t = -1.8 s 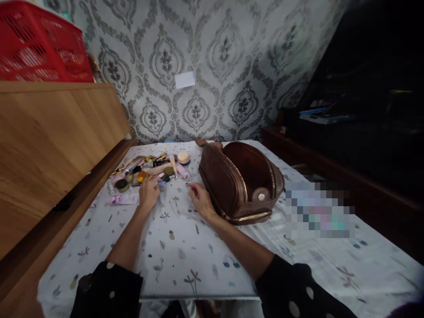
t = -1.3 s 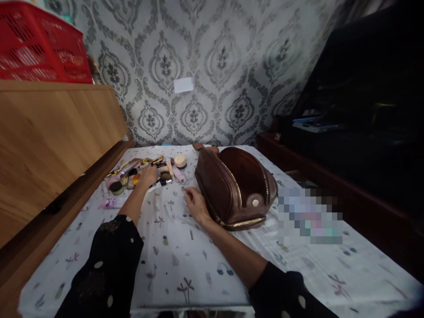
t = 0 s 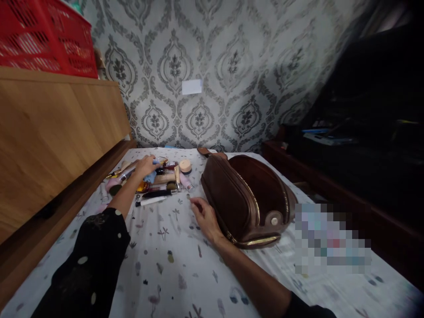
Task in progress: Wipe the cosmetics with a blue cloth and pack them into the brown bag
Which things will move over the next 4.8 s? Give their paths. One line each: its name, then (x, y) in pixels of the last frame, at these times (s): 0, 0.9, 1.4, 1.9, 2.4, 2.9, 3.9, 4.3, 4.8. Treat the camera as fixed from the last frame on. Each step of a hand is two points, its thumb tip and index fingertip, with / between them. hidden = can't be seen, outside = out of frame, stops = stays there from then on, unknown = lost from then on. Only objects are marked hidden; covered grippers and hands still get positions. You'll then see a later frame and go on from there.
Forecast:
blue cloth: (152, 173) hidden hidden (153, 205) (150, 200) (147, 195) (146, 197) (144, 197) (161, 229)
red jar with gold lid: (140, 187) (140, 187) (140, 187) (140, 187) (140, 187) (141, 187) (143, 187) (139, 180) (177, 216)
square glittery gold compact: (162, 163) (163, 160) (174, 168) (191, 195) (183, 198) (182, 194) stops
left hand: (159, 164)/(154, 159) (164, 164)/(157, 163) (171, 176)/(166, 172) (179, 204)/(182, 192) (170, 202)/(176, 192) (143, 183)/(144, 175) (149, 185)/(142, 178) (148, 182)/(140, 175) (172, 208)/(171, 202)
right hand: (192, 205)/(189, 202) (192, 206)/(187, 203) (191, 206)/(186, 203) (192, 205)/(189, 205) (189, 205)/(190, 211) (191, 207)/(188, 206) (189, 210)/(184, 209) (188, 211)/(183, 208) (186, 211)/(182, 201)

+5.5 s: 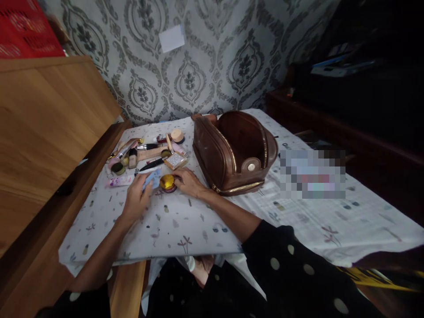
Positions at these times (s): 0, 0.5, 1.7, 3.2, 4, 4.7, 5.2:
blue cloth: (152, 181) (168, 177) (155, 174) (162, 175) (161, 178) (163, 176) (163, 175)
left hand: (153, 181)/(158, 174) (172, 180)/(173, 174) (155, 171)/(162, 174) (168, 173)/(164, 177) (167, 173)/(163, 176) (172, 181)/(168, 174) (161, 177)/(162, 180)
right hand: (176, 180)/(169, 177) (174, 174)/(170, 175) (159, 193)/(164, 171) (159, 194)/(165, 177) (159, 195)/(164, 176) (162, 192)/(165, 171) (158, 197)/(164, 181)

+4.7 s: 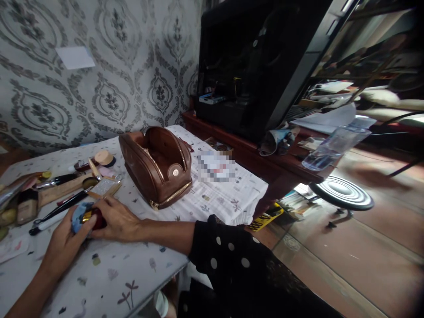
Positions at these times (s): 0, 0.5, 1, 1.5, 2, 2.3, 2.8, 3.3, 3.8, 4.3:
blue cloth: (80, 216) (82, 213) (73, 221) (71, 222) (71, 221) (65, 220) (83, 216) (64, 225) (69, 219) (73, 221)
red jar with gold lid: (95, 219) (92, 225) (93, 220) (96, 219) (94, 223) (94, 220) (94, 212) (88, 216) (82, 213) (91, 212)
left hand: (96, 216)/(92, 209) (77, 217)/(82, 221) (71, 215)/(74, 225) (78, 215)/(86, 216) (80, 215)/(77, 228) (74, 214)/(77, 218) (103, 218)/(83, 198) (75, 214)/(82, 207) (92, 218)/(80, 201) (87, 218)/(89, 206)
right hand: (82, 238)/(85, 206) (75, 249)/(87, 221) (80, 235)/(85, 210) (79, 238)/(85, 210) (78, 243)/(84, 208) (79, 239)/(85, 210) (89, 206)/(93, 199) (83, 209)/(88, 206) (81, 213)/(88, 206) (82, 211)/(93, 204)

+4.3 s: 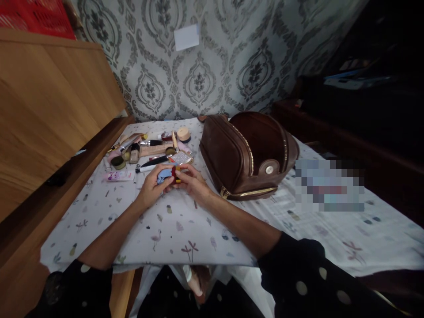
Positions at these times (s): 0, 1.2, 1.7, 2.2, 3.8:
blue cloth: (164, 175) hidden (163, 187) hidden hidden
right hand: (174, 170)/(177, 168) (167, 182)/(169, 164) (167, 184)/(165, 169) (166, 187)/(172, 162) (167, 183)/(174, 169)

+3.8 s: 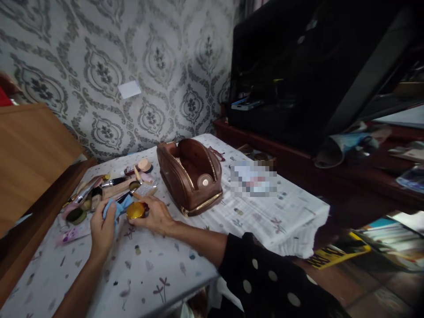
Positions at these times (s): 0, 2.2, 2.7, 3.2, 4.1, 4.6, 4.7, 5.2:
blue cloth: hidden hidden hidden hidden (140, 193) (136, 203) (136, 208) (139, 198)
red jar with gold lid: (138, 211) hidden (182, 167) stops
square glittery gold compact: (145, 191) (145, 191) (145, 191) (145, 191) (147, 192) (147, 199) stops

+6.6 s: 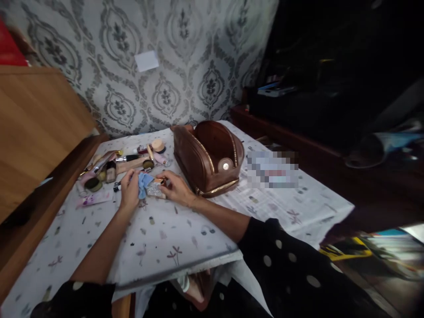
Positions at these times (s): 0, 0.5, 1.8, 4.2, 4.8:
blue cloth: (144, 184) (147, 189) (144, 186) (151, 184) (153, 186)
square glittery gold compact: (156, 188) (158, 187) (154, 190) hidden (165, 169)
left hand: (140, 170)/(142, 175) (147, 175)/(145, 183) (141, 170)/(144, 176) (155, 178)/(153, 177) (166, 187)/(159, 183)
right hand: (158, 187)/(155, 179) (162, 182)/(161, 177) (152, 205)/(155, 181) unknown

